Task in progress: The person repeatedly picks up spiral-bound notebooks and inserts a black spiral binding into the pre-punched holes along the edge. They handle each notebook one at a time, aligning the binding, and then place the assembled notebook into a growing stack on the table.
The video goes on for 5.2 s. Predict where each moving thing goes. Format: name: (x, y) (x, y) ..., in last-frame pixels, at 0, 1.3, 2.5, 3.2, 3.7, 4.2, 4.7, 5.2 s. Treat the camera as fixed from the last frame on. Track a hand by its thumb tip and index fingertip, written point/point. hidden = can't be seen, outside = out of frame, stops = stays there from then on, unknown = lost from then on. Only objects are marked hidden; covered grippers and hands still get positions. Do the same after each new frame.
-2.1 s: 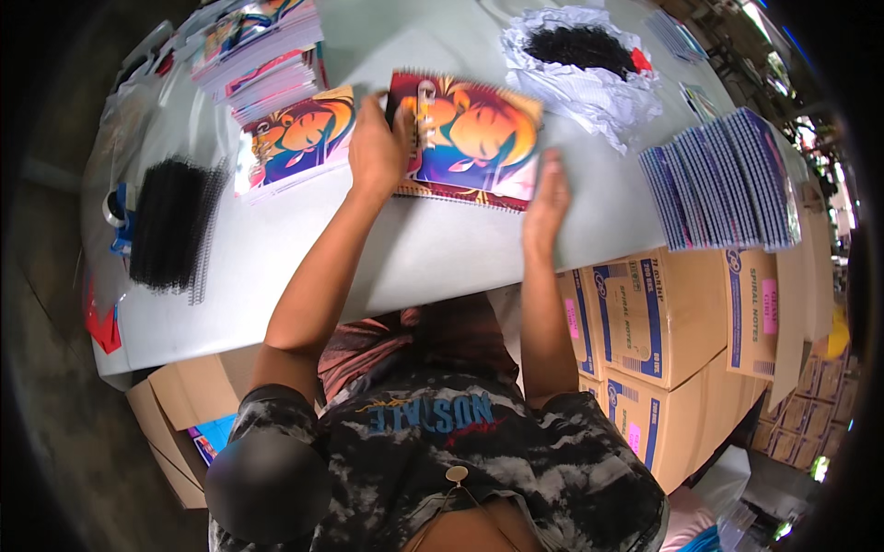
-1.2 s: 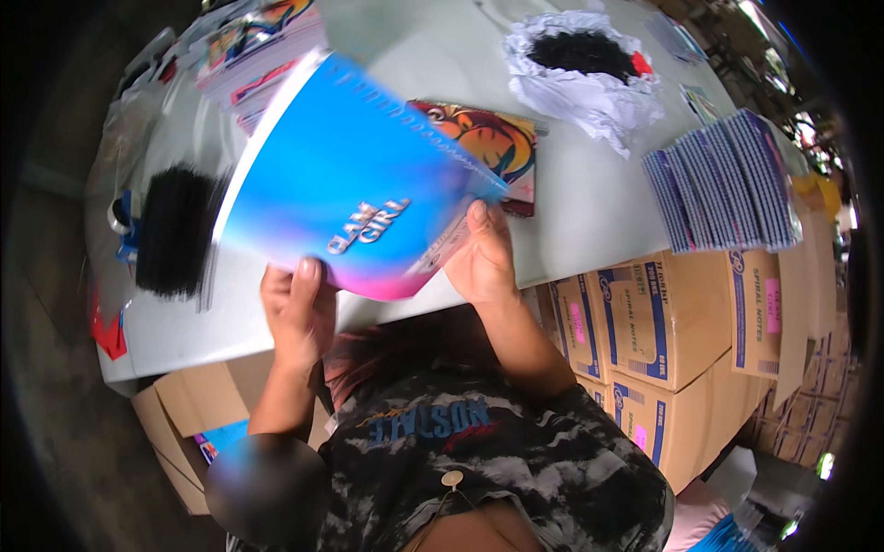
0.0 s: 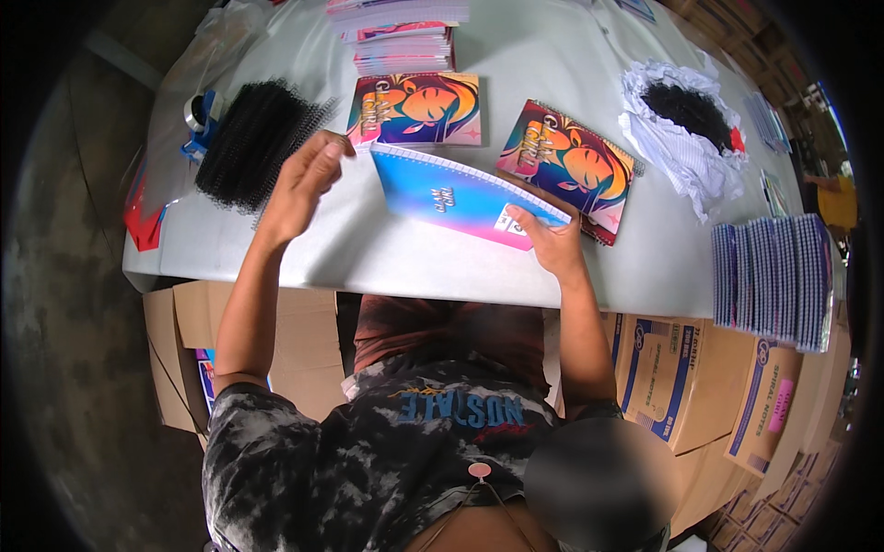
Glam Girl notebook: (467, 201) (434, 237) (427, 256) (420, 214) (463, 178) (475, 262) (588, 140) (566, 163)
black spiral coil: (336, 146) (337, 162) (378, 228) (385, 181) (501, 222) (523, 224) (563, 176) (544, 195)
left hand: (336, 150)/(349, 158) (379, 208)/(282, 131) (436, 323)/(432, 256) (448, 332)/(463, 262) (489, 295)/(465, 195) (460, 203)/(466, 191) (519, 137)/(503, 114) (380, 133)/(384, 129)
right hand: (510, 211)/(507, 184) (486, 253)/(475, 230) (452, 266)/(440, 244) (453, 244)/(449, 210) (466, 301)/(468, 185) (466, 216)/(489, 207) (615, 202)/(642, 202) (545, 226)/(586, 197)

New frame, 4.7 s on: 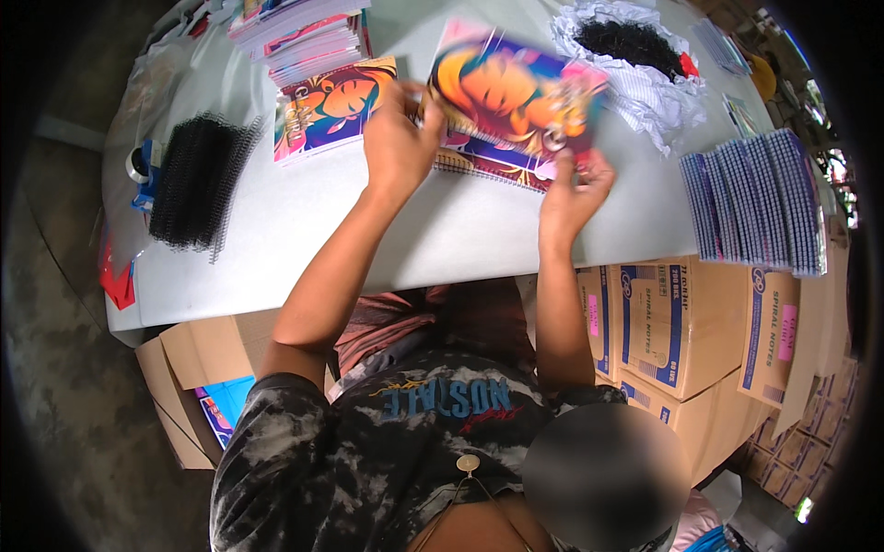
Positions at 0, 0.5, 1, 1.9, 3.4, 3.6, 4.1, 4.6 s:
Glam Girl notebook: (514, 94) (497, 125) stops
Glam Girl notebook: (331, 108) (334, 100) (421, 176) (422, 172) (375, 242) (368, 261) (362, 254) (358, 227)
black spiral coil: (495, 138) (470, 165) stops
black spiral coil: hidden hidden (236, 168) (286, 157) (253, 182) (283, 221) (270, 208) (316, 197)
left hand: (443, 108)/(421, 89) (304, 140)/(309, 135) (242, 167)/(229, 164) (311, 138)/(315, 171) (369, 272)/(302, 205) (242, 198)/(165, 180) (362, 319)/(372, 253) (413, 309)/(385, 237)
right hand: (563, 153)/(594, 148) (484, 195)/(524, 155) (472, 176)/(472, 153) (478, 185)/(472, 159) (423, 249)/(412, 225) (411, 264)/(398, 239) (410, 258)/(399, 235) (406, 245)/(392, 217)

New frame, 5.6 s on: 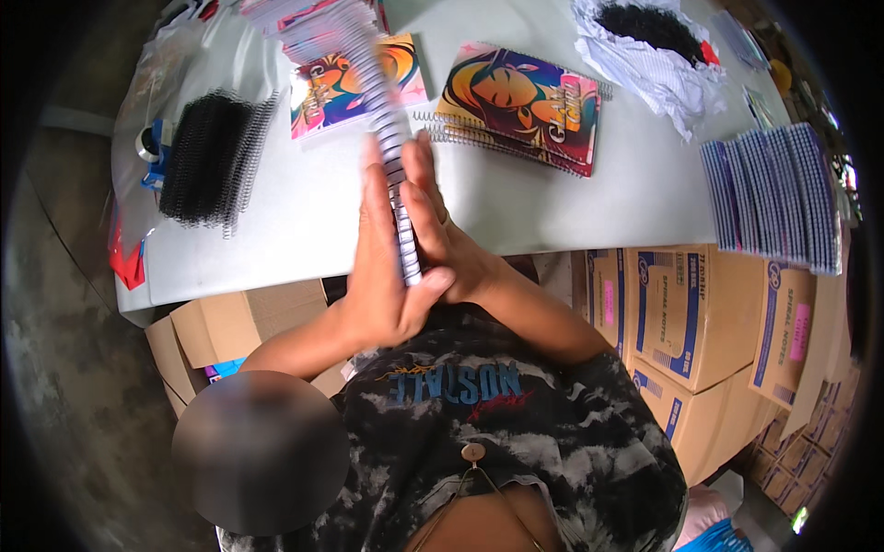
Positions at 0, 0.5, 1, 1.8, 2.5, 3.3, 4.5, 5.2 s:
Glam Girl notebook: (387, 145) (455, 211) (520, 134) (522, 94) stops
Glam Girl notebook: (345, 86) (345, 86) (345, 86) (353, 89) (351, 89) (351, 89) (361, 144) (441, 219)
black spiral coil: (392, 159) (490, 159) (502, 75) (535, 52) stops
loose punched cover sheet: hidden hidden hidden hidden hidden hidden (370, 209) (408, 292)
left hand: (442, 278)/(381, 166) (419, 155)/(430, 134) (480, 97)/(478, 76) (427, 67)/(379, 29) (230, 46)/(206, 45) (253, 48)/(238, 46) (287, 146)/(287, 137) (377, 179)/(381, 153)
right hand: (393, 273)/(379, 196) (462, 167)/(474, 153) (619, 119)/(638, 101) (580, 117)/(596, 125) (378, 175)/(360, 144) (335, 155)/(330, 114) (395, 214)/(383, 213) (494, 186)/(477, 161)

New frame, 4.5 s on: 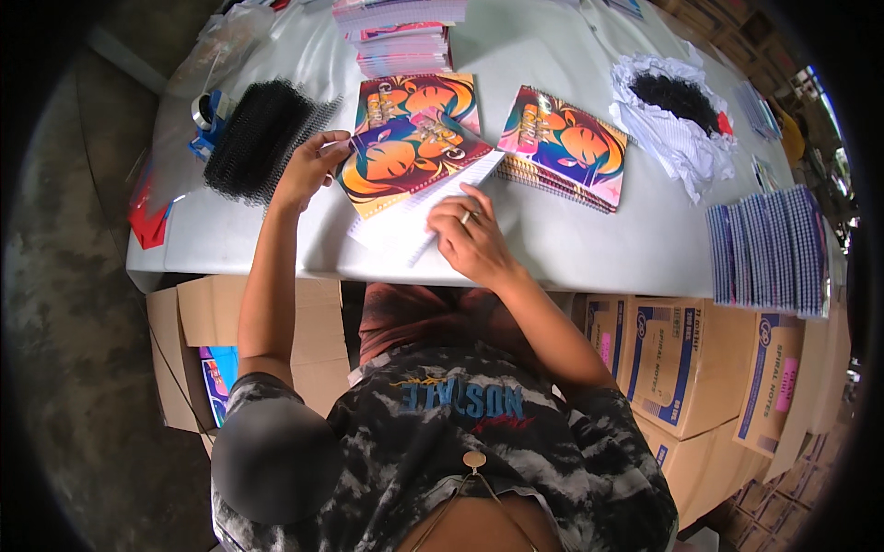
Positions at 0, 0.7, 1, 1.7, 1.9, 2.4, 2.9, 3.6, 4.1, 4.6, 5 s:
Glam Girl notebook: (412, 163) (468, 247) (469, 240) (454, 166) (456, 161) (472, 201) (475, 192) (476, 188) (471, 197) (464, 203) (439, 226)
black spiral coil: hidden hidden hidden hidden hidden hidden (304, 124) (352, 136) (368, 141) (370, 146) (341, 156)
loose punched cover sheet: (414, 221) (433, 304) (439, 305) (462, 166) (465, 159) (474, 195) (474, 189) (474, 185) (467, 194) (460, 200) (433, 221)
left hand: (348, 147)/(347, 139) (425, 196)/(433, 173) (431, 202)/(439, 158) (397, 180)/(395, 158) (398, 176)/(394, 149) (350, 158)/(347, 143) (319, 127)/(305, 127) (371, 135)/(373, 149) (378, 142)/(374, 135) (386, 160)/(386, 116) (382, 185)/(291, 117)
right hand: (439, 229)/(430, 225) (526, 223)/(516, 197) (488, 314)/(477, 281) (528, 186)/(563, 142) (523, 179)/(550, 146) (515, 210)/(514, 178) (520, 203)/(521, 173) (519, 198)/(519, 176) (516, 207)/(514, 185) (512, 219)/(505, 191) (485, 239)/(480, 212)

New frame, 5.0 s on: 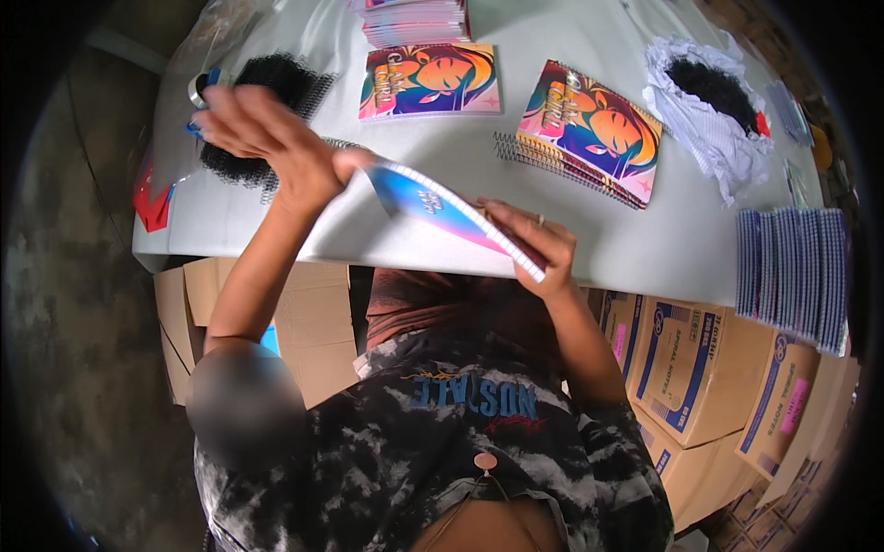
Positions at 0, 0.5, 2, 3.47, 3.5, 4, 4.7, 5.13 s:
Glam Girl notebook: (449, 213) (436, 222) (450, 205) (469, 217) (469, 217) (473, 224) (482, 212) (472, 218)
black spiral coil: (331, 144) (292, 168) (341, 139) (374, 168) (375, 168) (388, 171) (401, 163) (368, 145)
loose punched cover sheet: (439, 213) (427, 226) (427, 193) (457, 217) (458, 217) (456, 216) hidden hidden
left hand: (381, 174)/(272, 105) (406, 234)/(343, 148) (407, 195)/(333, 97) (400, 185)/(405, 164) (400, 184)/(404, 164) (403, 185)/(396, 167) (395, 173)/(398, 140) (412, 260)/(401, 196)
right hand: (497, 233)/(493, 204) (489, 238)/(486, 212) (498, 230)/(499, 206) (514, 237)/(511, 208) (513, 238)/(510, 210) (508, 243)/(509, 214) (506, 234)/(500, 202) (496, 238)/(499, 208)

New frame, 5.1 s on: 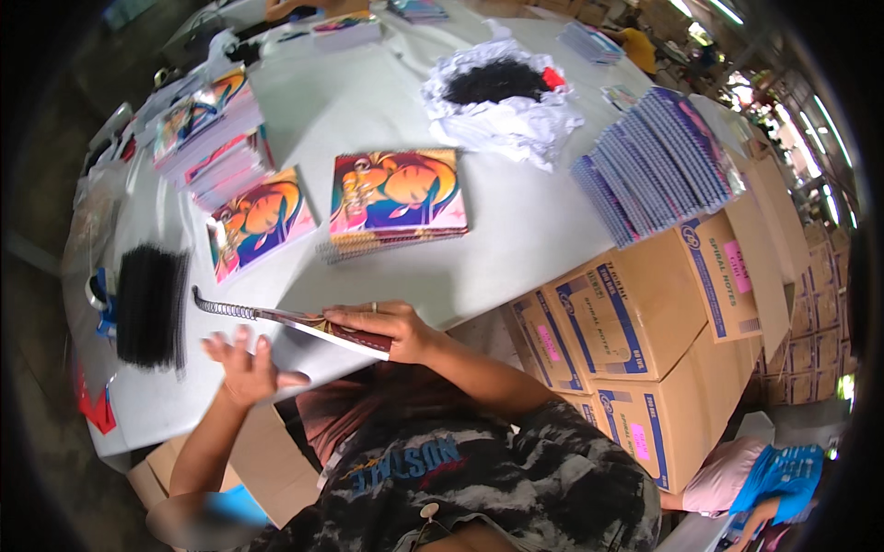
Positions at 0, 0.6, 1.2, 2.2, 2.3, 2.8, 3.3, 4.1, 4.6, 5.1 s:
Glam Girl notebook: (318, 330) (316, 337) (290, 333) (322, 362) (329, 354) (353, 328) (354, 326) (375, 316) (364, 336) (392, 183)
black spiral coil: (224, 308) (227, 311) (239, 315) (288, 308) (302, 297) (350, 280) (370, 278) (389, 271) (394, 299) (388, 241)
left hand: (303, 381)/(260, 338) (340, 388)/(284, 330) (353, 386)/(303, 340) (264, 334)/(271, 312) (277, 319)/(280, 304) (308, 297)/(306, 284) (314, 296)/(310, 283) (342, 281)/(345, 267) (334, 305)/(336, 295) (348, 147)/(295, 138)
right hand: (347, 334)/(331, 312) (337, 337)/(317, 315) (326, 336)/(303, 313) (306, 332)/(286, 296) (315, 300)/(307, 285) (331, 288)/(326, 271) (330, 289)/(336, 271) (365, 283)/(367, 269) (354, 309)/(353, 292) (475, 196)/(495, 190)

